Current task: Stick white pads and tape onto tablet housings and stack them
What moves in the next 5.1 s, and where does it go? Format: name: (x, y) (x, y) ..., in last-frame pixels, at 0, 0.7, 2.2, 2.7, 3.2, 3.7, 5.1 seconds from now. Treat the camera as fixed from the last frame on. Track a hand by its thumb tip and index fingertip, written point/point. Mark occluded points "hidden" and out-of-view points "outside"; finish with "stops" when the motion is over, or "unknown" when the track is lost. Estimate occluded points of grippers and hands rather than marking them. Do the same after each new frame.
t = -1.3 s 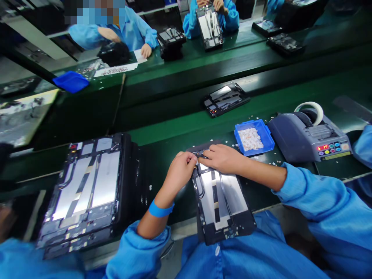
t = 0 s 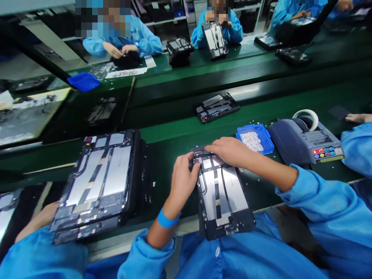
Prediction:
tablet housing with silver plate: (222, 192) (222, 192) (217, 196) (92, 173) stops
tablet housing with silver plate: (217, 106) (217, 106) (217, 106) (217, 106) (213, 139) (208, 190) (222, 192)
left hand: (197, 163)/(195, 153) (193, 170)/(198, 160) (187, 198)/(188, 180) (164, 184)/(170, 175) (172, 143)/(174, 144) (193, 177)/(191, 159) (197, 168)/(194, 162)
right hand: (215, 154)/(207, 152) (209, 161)/(200, 158) (228, 184)/(226, 170) (151, 127)/(158, 125) unknown

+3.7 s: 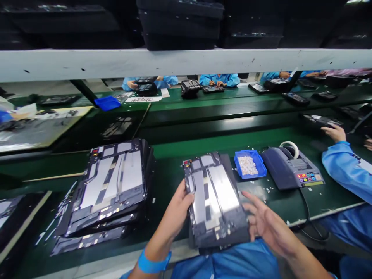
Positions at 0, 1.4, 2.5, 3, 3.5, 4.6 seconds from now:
tablet housing with silver plate: (213, 198) (224, 206) (222, 205) (223, 208) stops
left hand: (197, 192)/(197, 176) (201, 186)/(197, 180) (200, 185)/(198, 182) (199, 184)/(197, 183) (200, 184)/(198, 184) (194, 186)/(199, 179)
right hand: (253, 222)/(236, 203) (204, 182)/(202, 183) (239, 169)/(240, 173) (203, 185)/(204, 187) (231, 172)/(230, 176) (204, 176)/(206, 181)

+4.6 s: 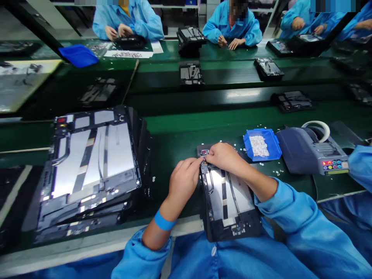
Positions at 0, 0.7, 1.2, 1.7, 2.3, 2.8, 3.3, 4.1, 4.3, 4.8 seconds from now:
small strip of tape: hidden hidden (321, 174) (323, 173) (325, 180) (231, 174) hidden hidden hidden hidden
left hand: (197, 167)/(204, 159) (195, 159)/(202, 154) (211, 152)/(203, 155) (207, 155)/(202, 154) (202, 154)/(198, 152) (232, 176)/(228, 173) (201, 164)/(202, 166) (205, 160)/(205, 163) (206, 159)/(206, 162) (206, 156)/(205, 161)
right hand: (208, 156)/(211, 161) (216, 165)/(205, 165) (332, 180)/(313, 185) (342, 175)/(318, 184) (327, 179)/(326, 189) (231, 174)/(232, 179) (216, 159)/(210, 157) stops

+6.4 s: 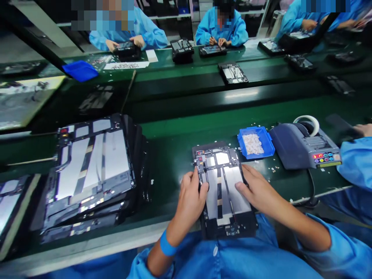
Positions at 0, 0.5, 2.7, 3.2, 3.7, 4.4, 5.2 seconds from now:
tablet housing with silver plate: (224, 191) (102, 159) (52, 167) stops
tablet housing with silver plate: hidden (219, 197) (219, 197) (218, 187) (219, 191) (220, 188) (220, 185)
left hand: (203, 183)/(200, 166) (170, 185)/(175, 176) unknown
right hand: (239, 186)/(234, 170) (128, 132)/(118, 130) (123, 175)/(135, 155) (217, 149)/(213, 147) (202, 155)/(198, 156) (203, 159)/(199, 159) (251, 143)/(251, 146)

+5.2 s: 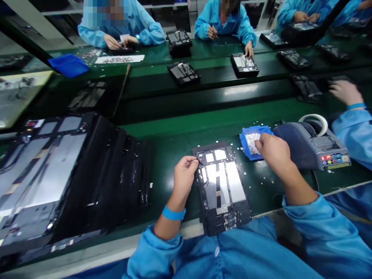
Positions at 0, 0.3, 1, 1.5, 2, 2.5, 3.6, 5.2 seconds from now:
tablet housing with silver plate: (222, 188) (222, 190) (222, 189) (222, 189) (222, 190) (222, 189) (222, 189) (221, 196)
left hand: (197, 160)/(196, 160) (198, 161)/(196, 161) (198, 161)/(197, 163) (189, 161)/(192, 159) (193, 163)/(198, 159) (195, 164)/(200, 157) (199, 154)/(198, 150) (199, 168)/(193, 160)
right hand: (254, 143)/(253, 146) (205, 163)/(205, 165) (230, 151)/(228, 155) (207, 152)/(210, 157) (203, 153)/(207, 159) (206, 153)/(206, 155) (231, 153)/(228, 143) (311, 173)/(304, 179)

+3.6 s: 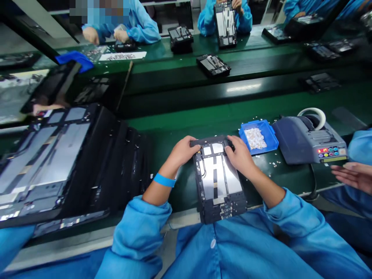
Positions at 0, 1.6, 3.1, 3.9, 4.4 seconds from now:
tablet housing with silver plate: (219, 180) (217, 186) (222, 188) stops
small strip of tape: hidden (306, 167) (200, 158) hidden hidden
left hand: (198, 147)/(197, 144) (196, 159)/(191, 151) (195, 162)/(197, 165) (199, 154)/(200, 158) (199, 154)/(200, 158)
right hand: (229, 147)/(227, 137) (307, 165)/(300, 172) (211, 157)/(204, 155) stops

